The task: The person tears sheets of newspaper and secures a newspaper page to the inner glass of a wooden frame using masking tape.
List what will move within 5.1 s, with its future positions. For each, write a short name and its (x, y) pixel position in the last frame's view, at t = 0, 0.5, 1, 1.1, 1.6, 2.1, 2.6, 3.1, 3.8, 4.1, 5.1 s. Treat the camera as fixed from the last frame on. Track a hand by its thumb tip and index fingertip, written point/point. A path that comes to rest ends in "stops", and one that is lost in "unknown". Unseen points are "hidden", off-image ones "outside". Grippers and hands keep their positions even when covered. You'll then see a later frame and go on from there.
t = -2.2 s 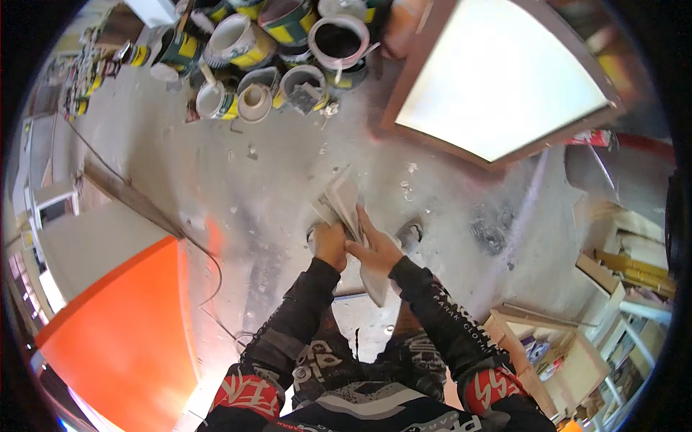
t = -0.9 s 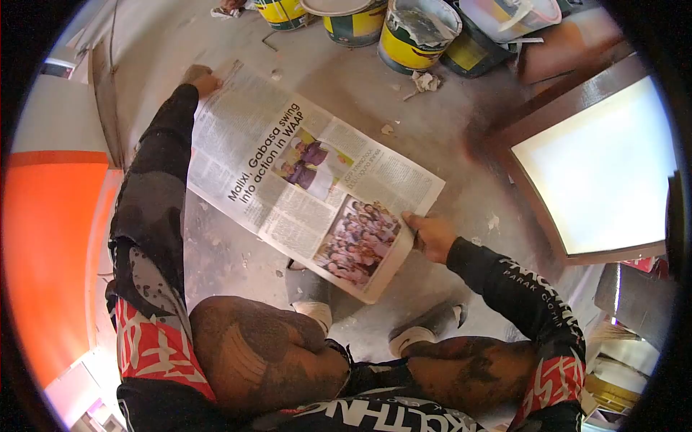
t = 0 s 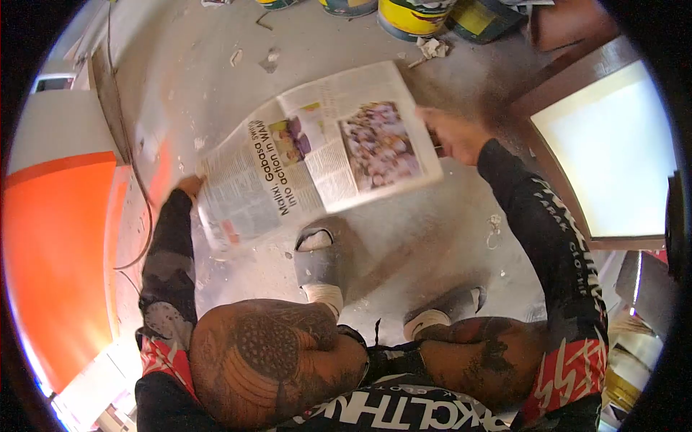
folded newspaper stack: (314, 151) (313, 159) (311, 153) (320, 160) (331, 150) (341, 155) (343, 160) (349, 153) (344, 155) (347, 153) (367, 156)
left hand: (208, 173)/(197, 181) (302, 179)/(289, 154) (376, 157)/(367, 149) (355, 139)/(351, 140) (404, 154)/(399, 148) (422, 155)/(410, 140) (420, 152)/(415, 148) (230, 106)/(238, 107) (142, 61)/(141, 72) (164, 60)/(168, 75) (433, 140)/(424, 139)
right hand: (416, 117)/(405, 122) (413, 136)/(407, 135) (421, 116)/(397, 127) (416, 122)/(397, 127) (400, 165)/(404, 126) (422, 165)/(416, 140) (418, 167)/(415, 164) (465, 136)/(450, 138) (477, 140)/(464, 143) (475, 141)/(464, 144) (439, 169)/(438, 150)

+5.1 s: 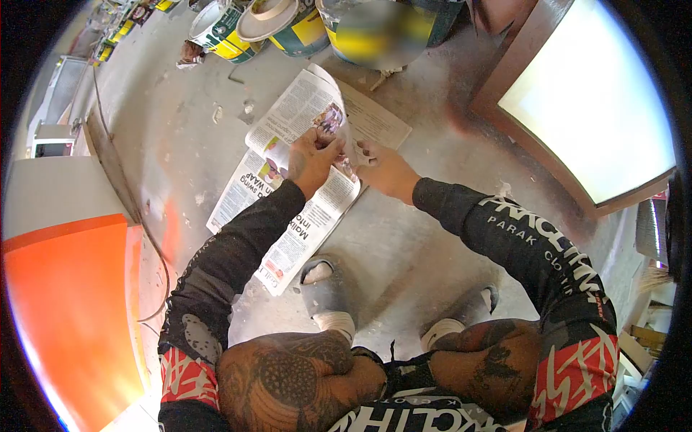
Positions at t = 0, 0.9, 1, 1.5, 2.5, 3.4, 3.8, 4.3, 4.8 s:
folded newspaper stack: (301, 173) (306, 174) (309, 171) (307, 175) (308, 181) (315, 189) (292, 202) stops
newspaper page headlined 'Embracing the pressure': hidden hidden hidden hidden hidden hidden (323, 151) (307, 171) (294, 172)
newspaper page headlined 'Battleground LA': hidden hidden hidden hidden hidden hidden (226, 141) (185, 170) (163, 155)
left hand: (342, 141)/(336, 143) (341, 131)/(336, 134) (343, 127)/(336, 134) (343, 125)/(331, 121) (350, 130)/(350, 126) (295, 126)/(302, 126) (167, 147)/(172, 144) (97, 138)/(94, 141) (94, 144)/(89, 144)
right hand: (352, 166)/(355, 149) (348, 159)/(368, 123) (341, 161)/(351, 131) (340, 151)/(344, 142) (344, 148)/(348, 138) (368, 126)/(369, 136) (393, 114)/(393, 124) (390, 120)/(390, 128) (391, 123)/(393, 130)

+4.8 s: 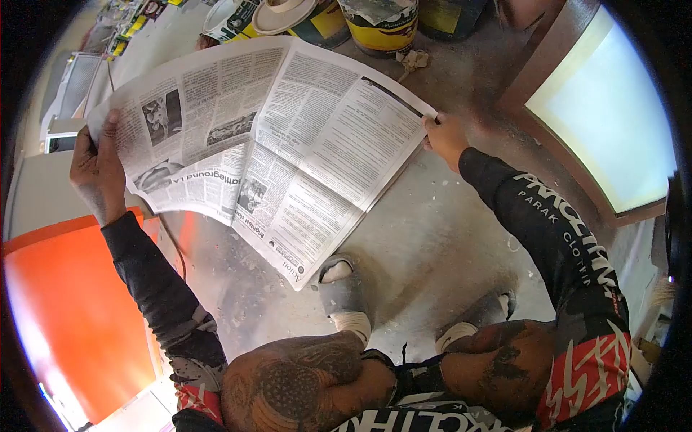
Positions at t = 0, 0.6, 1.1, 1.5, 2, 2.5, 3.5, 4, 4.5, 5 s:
newspaper page headlined 'Embracing the pressure': (322, 164) (312, 164) (301, 150) (283, 158) (296, 245) (357, 225) (367, 220) (370, 221) (373, 224) (369, 229)
newspaper page headlined 'Battleground LA': (189, 135) (145, 135) (98, 162) (72, 197) (84, 206) (225, 186) (240, 168) (255, 170) stops
left hand: (116, 117)/(110, 119) (41, 151)/(37, 147) unknown
right hand: (421, 118)/(422, 126) (427, 120)/(428, 127) (409, 122)/(423, 100) (376, 179)/(373, 171) (393, 304)/(374, 289) (458, 179)/(453, 172) (454, 156)/(457, 152) (456, 154)/(455, 158) (457, 161)/(457, 166) (446, 180)/(446, 186)

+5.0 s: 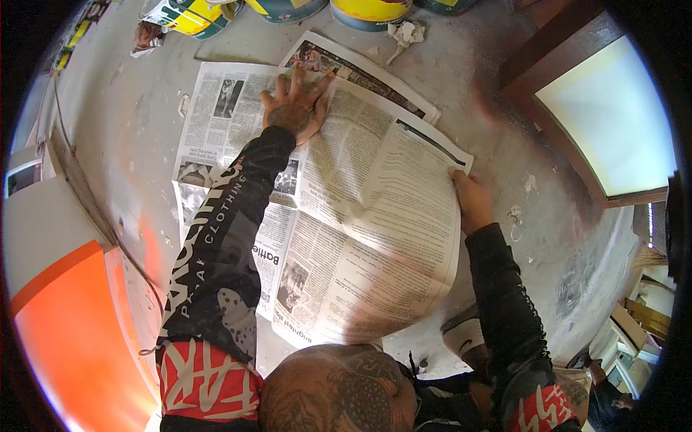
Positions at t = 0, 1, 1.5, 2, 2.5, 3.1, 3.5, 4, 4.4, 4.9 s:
newspaper page headlined 'Embracing the pressure': (365, 227) (371, 224) (372, 224) (373, 236) (386, 206) (385, 212) (383, 226) (390, 230) (388, 236) (401, 242)
newspaper page headlined 'Battleground LA': (224, 178) (224, 178) (224, 178) (224, 178) (248, 201) (254, 199) stops
right hand: (454, 171)/(449, 174) (458, 174)/(456, 175) (449, 205)/(443, 206) (438, 229)/(430, 225) (462, 174)/(461, 170) (454, 216)/(453, 214) (450, 241)/(442, 235) (455, 240)/(454, 234) (444, 268)/(443, 261) (438, 300)/(435, 290)

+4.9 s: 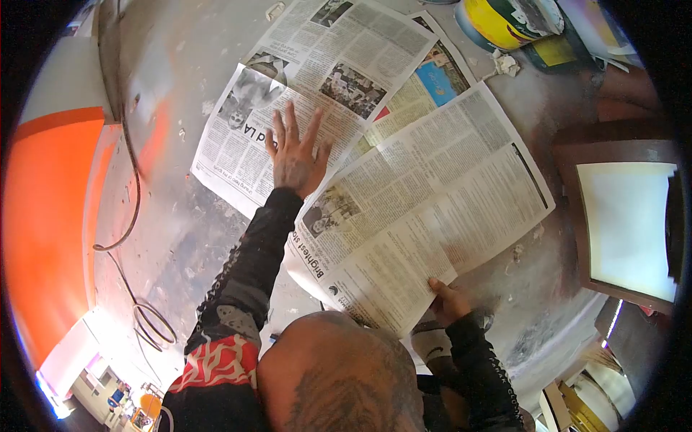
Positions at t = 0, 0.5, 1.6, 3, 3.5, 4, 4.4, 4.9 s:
newspaper page headlined 'Embracing the pressure': (416, 211) (421, 215) (475, 231) hidden hidden hidden hidden hidden
left hand: (328, 141)/(321, 111) (314, 161)/(313, 134) (366, 249)/(357, 171) unknown
right hand: (432, 279)/(427, 272) (441, 285)/(435, 281) (479, 306)/(462, 292) outside unknown

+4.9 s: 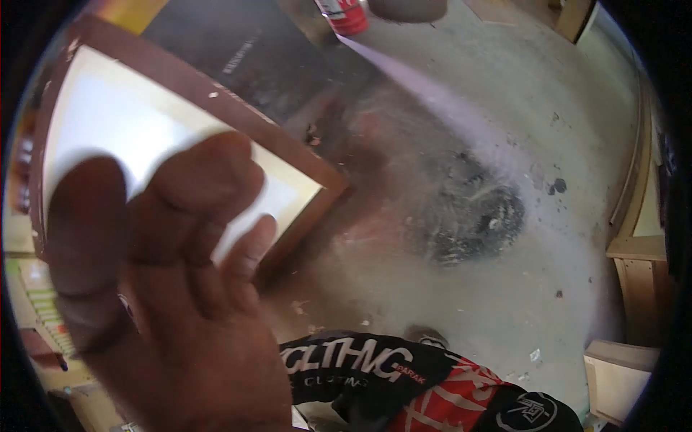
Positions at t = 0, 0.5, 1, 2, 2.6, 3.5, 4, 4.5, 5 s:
newspaper page headlined 'Embracing the pressure': outside (136, 402) (121, 328) (65, 256) (108, 385) (141, 241) (128, 239) stops
masking tape roll: (155, 374) (148, 338) (92, 249) hidden (91, 274) (266, 219) (240, 231) (220, 218) (221, 219)
right hand: (190, 411)/(185, 403) (181, 385)/(177, 375) (121, 305)/(120, 289) (135, 266)/(121, 239) (126, 333)/(115, 325) (264, 248)/(257, 217) (250, 272)/(218, 267) (206, 242)/(181, 231) (209, 246)/(179, 232)

